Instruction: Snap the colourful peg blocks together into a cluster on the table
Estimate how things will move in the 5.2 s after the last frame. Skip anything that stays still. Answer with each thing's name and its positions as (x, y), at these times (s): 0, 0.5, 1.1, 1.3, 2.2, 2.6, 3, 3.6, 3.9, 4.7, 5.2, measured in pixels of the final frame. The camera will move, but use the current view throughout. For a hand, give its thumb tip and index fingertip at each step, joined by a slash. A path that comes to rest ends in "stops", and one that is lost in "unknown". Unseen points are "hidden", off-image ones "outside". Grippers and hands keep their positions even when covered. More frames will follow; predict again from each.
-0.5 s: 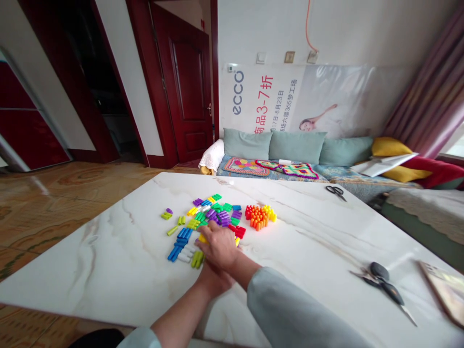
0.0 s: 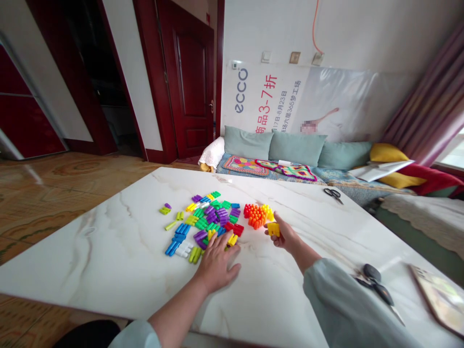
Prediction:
yellow peg block: (273, 229) (271, 226) (271, 220) stops
yellow peg block: (191, 208) (191, 208) (191, 208) (191, 208) (191, 208) (192, 207) (193, 206) hidden hidden (227, 255) (248, 250)
yellow peg block: (211, 197) (211, 197) (211, 197) (211, 197) (211, 197) (211, 197) (211, 197) hidden hidden (241, 241) (261, 244)
left hand: (240, 265)/(242, 249) (240, 265)/(242, 249) (239, 265)/(242, 248) (240, 266)/(242, 249) (234, 262)/(239, 247) (205, 219)/(207, 204) (191, 211)/(197, 204) (214, 195)/(210, 191) (216, 200)/(213, 194) (235, 235)/(236, 237) (258, 240)/(258, 236)
right hand: (274, 212)/(266, 226) (274, 231)/(273, 228) (278, 223)/(276, 221) (276, 223)/(275, 219) (241, 249)/(240, 244) (241, 249)/(239, 247) (241, 250)/(239, 248) (242, 252)/(239, 251) (242, 253)/(239, 250) (257, 233)/(247, 238) (258, 247)/(256, 241)

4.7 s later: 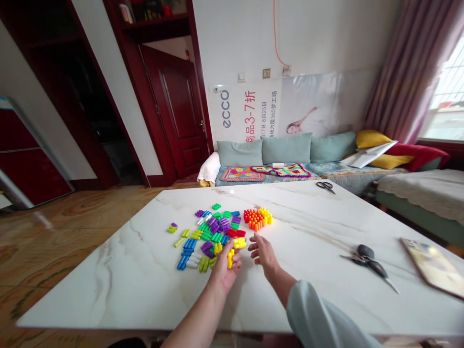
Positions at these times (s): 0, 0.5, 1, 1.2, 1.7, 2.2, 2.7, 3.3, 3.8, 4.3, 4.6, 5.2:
yellow peg block: (231, 258) (249, 251) (249, 246) (250, 246) (251, 247) (253, 246) (252, 237) (273, 231) (271, 228) (269, 222) stops
yellow peg block: (239, 243) (258, 242) (272, 226) (271, 222) (267, 218) stops
left hand: (235, 239)/(236, 241) (256, 240)/(257, 237) (249, 234)/(255, 234) (249, 235)/(254, 234) (250, 236)/(254, 234) (252, 246)/(255, 235) (252, 241)/(251, 229) (255, 243)/(255, 231) (255, 242)/(254, 231) (255, 242)/(254, 231) (257, 245)/(257, 233) (229, 252)/(233, 240)
right hand: (255, 234)/(248, 241) (258, 247)/(257, 242) (276, 231)/(275, 231) (279, 228)/(276, 224) (277, 231)/(271, 227) (274, 232)/(269, 230) (251, 239)/(260, 240) (278, 232)/(276, 231) (276, 235)/(275, 236) (270, 238)/(265, 231) (269, 242)/(262, 239) (249, 244)/(240, 237)

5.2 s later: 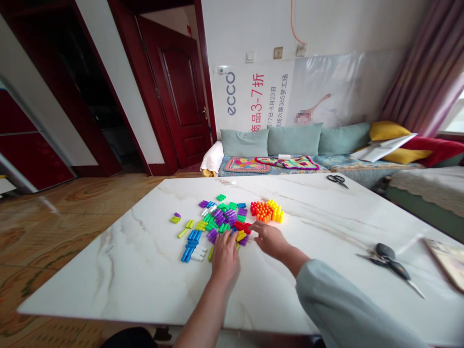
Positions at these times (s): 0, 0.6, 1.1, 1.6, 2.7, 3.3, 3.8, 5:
yellow peg block: (241, 236) (246, 228) (282, 223) (280, 221) stops
yellow peg block: hidden hidden hidden hidden (243, 243) (266, 227) (279, 224) (278, 222)
left hand: (237, 245)/(240, 233) (241, 254)/(251, 256) (240, 252)/(252, 253) (241, 252)/(251, 253) (244, 247)/(238, 229) (245, 247)/(246, 240) (245, 249)/(248, 246) (244, 248)/(249, 247)
right hand: (257, 238)/(248, 229) (247, 231)/(246, 228) (286, 226)/(284, 222) (286, 232)/(280, 228) (249, 247)/(243, 241) (269, 229)/(265, 227) (284, 225)/(283, 225) (254, 256)/(259, 262)

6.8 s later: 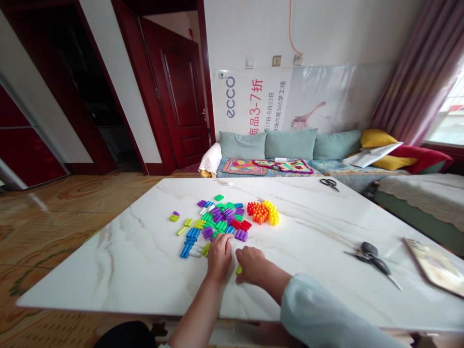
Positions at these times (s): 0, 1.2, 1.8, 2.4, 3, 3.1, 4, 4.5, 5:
lime green peg block: (239, 270) (246, 235) (244, 237) (267, 231) (264, 228) (262, 228) (256, 222) stops
left hand: (228, 240)/(233, 236) (239, 244)/(236, 227) (241, 246)/(242, 233) (242, 248)/(245, 245) (242, 247)/(246, 247) (242, 248)/(246, 247) (242, 247)/(246, 247) (234, 241)/(240, 239) (200, 228)/(197, 217)
right hand: (236, 286)/(235, 261) (244, 240)/(244, 239) (242, 246)/(241, 234) (267, 233)/(270, 232) (268, 230)/(269, 228) (267, 230)/(269, 230) (255, 235)/(254, 231) (248, 242)/(248, 244) (248, 242)/(248, 244)

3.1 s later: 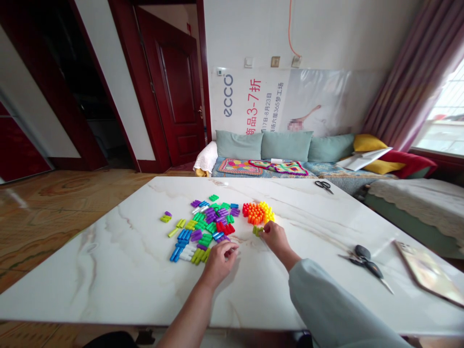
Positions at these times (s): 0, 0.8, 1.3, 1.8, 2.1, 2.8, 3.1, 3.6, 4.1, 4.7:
lime green peg block: (190, 224) (190, 224) (190, 224) (190, 224) (190, 224) (193, 217) (224, 220) (247, 240) (263, 232) (261, 227)
lime green peg block: (181, 223) (181, 223) (181, 223) hidden hidden hidden (215, 218) (236, 239) (239, 240) (240, 241)
left hand: (237, 251)/(240, 250) (236, 250)/(240, 249) (228, 244)/(234, 241) (192, 229)/(190, 217) (195, 227)/(194, 219) (198, 223)/(196, 216) (214, 217)/(218, 215) (244, 241)/(244, 228) (248, 242)/(245, 229) (249, 243)/(248, 232)
right hand: (262, 232)/(263, 232) (250, 237)/(249, 233) (243, 244)/(242, 246) (242, 244)/(242, 246) (242, 244)/(242, 246) (242, 243)/(242, 246) (242, 244)/(241, 245) (249, 227)/(250, 235) (262, 229)/(261, 230) (266, 227)/(262, 223)

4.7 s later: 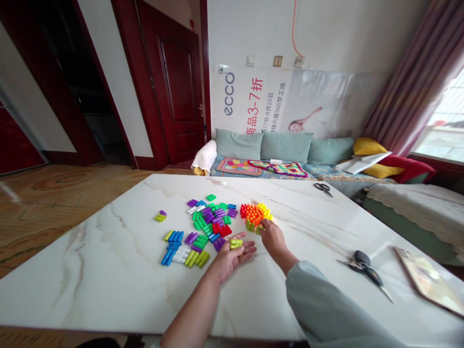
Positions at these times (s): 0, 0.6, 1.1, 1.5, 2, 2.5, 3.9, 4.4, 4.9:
lime green peg block: (236, 244) (237, 245) (242, 240) (252, 233) (248, 232) stops
left hand: (246, 246)/(245, 234) (248, 252)/(244, 232) (248, 251)/(243, 229) (244, 245)/(245, 240) (246, 245)/(246, 244) (246, 245)/(246, 243) (165, 219)/(173, 214) (166, 228)/(169, 227) (166, 239)/(174, 234)
right hand: (264, 230)/(260, 225) (259, 227)/(256, 224) (247, 240)/(246, 238) (258, 234)/(257, 233) (251, 242)/(247, 244) (250, 246)/(244, 236) (247, 249)/(244, 247) stops

